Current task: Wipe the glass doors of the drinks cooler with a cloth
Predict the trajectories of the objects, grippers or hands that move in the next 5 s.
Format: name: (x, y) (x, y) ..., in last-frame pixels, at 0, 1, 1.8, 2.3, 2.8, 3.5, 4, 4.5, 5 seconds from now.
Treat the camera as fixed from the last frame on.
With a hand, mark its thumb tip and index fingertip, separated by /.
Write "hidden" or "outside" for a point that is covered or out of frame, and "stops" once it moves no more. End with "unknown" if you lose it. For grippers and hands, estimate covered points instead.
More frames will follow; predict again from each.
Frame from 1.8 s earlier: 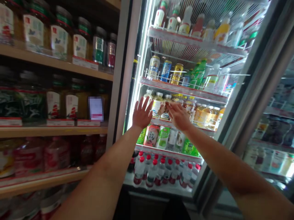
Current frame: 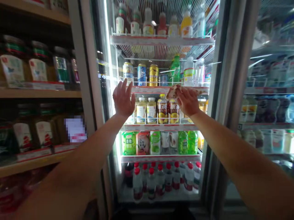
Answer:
white and brown patterned cloth: (175, 92) (200, 87) (220, 82) (208, 84) (184, 90) (152, 83) (130, 84) (134, 92) (150, 95)
left hand: (135, 96)/(133, 83) (138, 92)/(136, 81) (137, 95)/(135, 82) (137, 94)/(136, 82) (136, 95)/(137, 83) (138, 96)/(135, 83) (138, 97)/(129, 86) (136, 99)/(134, 92) (147, 102)/(146, 91)
right hand: (177, 98)/(173, 90) (198, 96)/(197, 89) (214, 92)/(217, 83) (207, 92)/(204, 86) (186, 96)/(181, 89) (155, 88)/(150, 77) (136, 95)/(131, 80) (179, 96)/(182, 82) (180, 99)/(181, 85)

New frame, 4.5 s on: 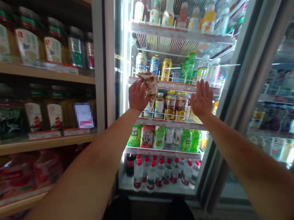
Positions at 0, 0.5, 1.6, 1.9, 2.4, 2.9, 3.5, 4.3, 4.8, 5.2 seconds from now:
white and brown patterned cloth: (149, 84) (165, 90) (190, 84) (193, 91) (182, 72) (174, 69) (173, 83) (154, 85) (143, 98) (142, 108)
left hand: (150, 92)/(148, 84) (160, 95)/(162, 85) (181, 93)/(189, 83) (185, 97)/(192, 87) (181, 84)/(189, 75) (171, 79)/(177, 75) (169, 93)/(177, 89) (156, 97)/(159, 90) (143, 108)/(148, 100) (141, 116)/(146, 109)
right hand: (193, 94)/(198, 80) (194, 97)/(197, 82) (193, 98)/(198, 85) (193, 98)/(197, 86) (195, 98)/(197, 85) (195, 98)/(197, 85) (196, 100)/(196, 87) (197, 100)/(196, 87) (194, 101)/(197, 87) (185, 113)/(194, 101)

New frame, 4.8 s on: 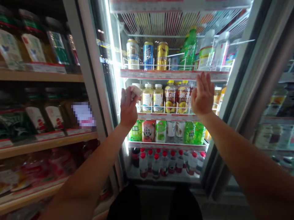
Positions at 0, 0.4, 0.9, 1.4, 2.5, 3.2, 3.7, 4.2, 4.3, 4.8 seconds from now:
white and brown patterned cloth: (135, 93) (136, 104) (161, 104) (176, 102) (166, 114) (154, 126) (144, 131) (141, 124) (135, 118) (152, 111)
left hand: (136, 103)/(141, 94) (136, 112)/(141, 104) (163, 115)/(165, 105) (177, 116)/(178, 106) (164, 123)/(167, 115) (153, 133)/(153, 127) (139, 136)/(142, 130) (136, 130)/(140, 124) (136, 127)/(139, 119) (151, 123)/(152, 112)
right hand: (194, 91)/(197, 73) (184, 105)/(194, 90) (185, 107)/(194, 93) (186, 108)/(193, 95) (185, 119)/(191, 107) (179, 134)/(186, 125) unknown

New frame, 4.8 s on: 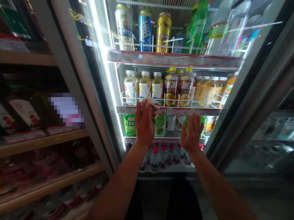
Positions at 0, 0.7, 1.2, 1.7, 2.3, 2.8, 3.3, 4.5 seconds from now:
white and brown patterned cloth: (152, 105) (160, 125) (133, 124) (124, 126) (125, 134) (154, 129) (157, 142) (144, 141)
left hand: (151, 119)/(153, 107) (156, 133)/(163, 125) (136, 136)/(137, 125) (128, 137)/(128, 126) (129, 140)/(127, 129) (159, 141)/(155, 129) (134, 134)/(131, 123) (135, 133)/(131, 123)
right hand: (182, 127)/(189, 117) (181, 127)/(187, 117) (182, 128)/(187, 118) (182, 129)/(187, 119) (184, 130)/(186, 119) (159, 147)/(155, 134) (159, 148)/(155, 146) (145, 148)/(141, 143)

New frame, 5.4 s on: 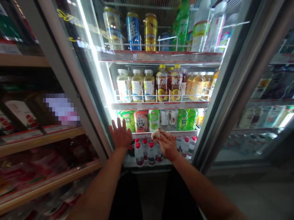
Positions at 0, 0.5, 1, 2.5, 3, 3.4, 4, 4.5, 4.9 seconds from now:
white and brown patterned cloth: (157, 134) (179, 124) (201, 129) (160, 143) (144, 139) (143, 141) (142, 144) (141, 140) (141, 132)
left hand: (130, 128)/(124, 118) (130, 128)/(124, 118) (137, 133)/(132, 124) (134, 135)/(133, 127) (134, 136)/(134, 128) (134, 136)/(133, 128) (134, 136)/(133, 128) (133, 137)/(130, 128) (132, 136)/(129, 127)
right hand: (160, 138)/(155, 134) (178, 132)/(175, 127) (198, 135)/(197, 130) (162, 145)/(159, 144) (145, 144)/(142, 142) (142, 148)/(138, 146) (144, 149)/(139, 147) (145, 142)/(140, 139) (142, 134)/(138, 130)

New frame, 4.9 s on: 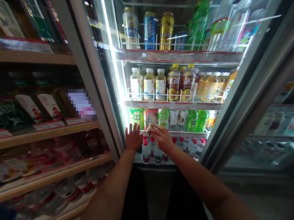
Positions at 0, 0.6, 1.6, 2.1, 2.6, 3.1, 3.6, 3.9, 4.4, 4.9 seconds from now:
white and brown patterned cloth: (151, 130) (163, 110) (159, 102) (146, 91) (144, 74) (198, 8) (220, 5) (207, 2) (232, 6) outside
left hand: (142, 133)/(140, 124) (139, 126)/(137, 117) (141, 108)/(140, 95) (141, 108)/(140, 96) (140, 108)/(139, 97) (138, 105)/(139, 93) (147, 33)/(139, 8) (145, 35)/(137, 12) (145, 37)/(139, 8) (146, 38)/(140, 8)
right hand: (153, 132)/(149, 128) (164, 120)/(159, 116) (159, 108)/(154, 104) (148, 92)/(142, 89) (148, 77)/(142, 75) (191, 28)/(186, 14) (198, 34)/(197, 12) (195, 22)/(194, 7) (212, 20)/(214, 7) (227, 9)/outside

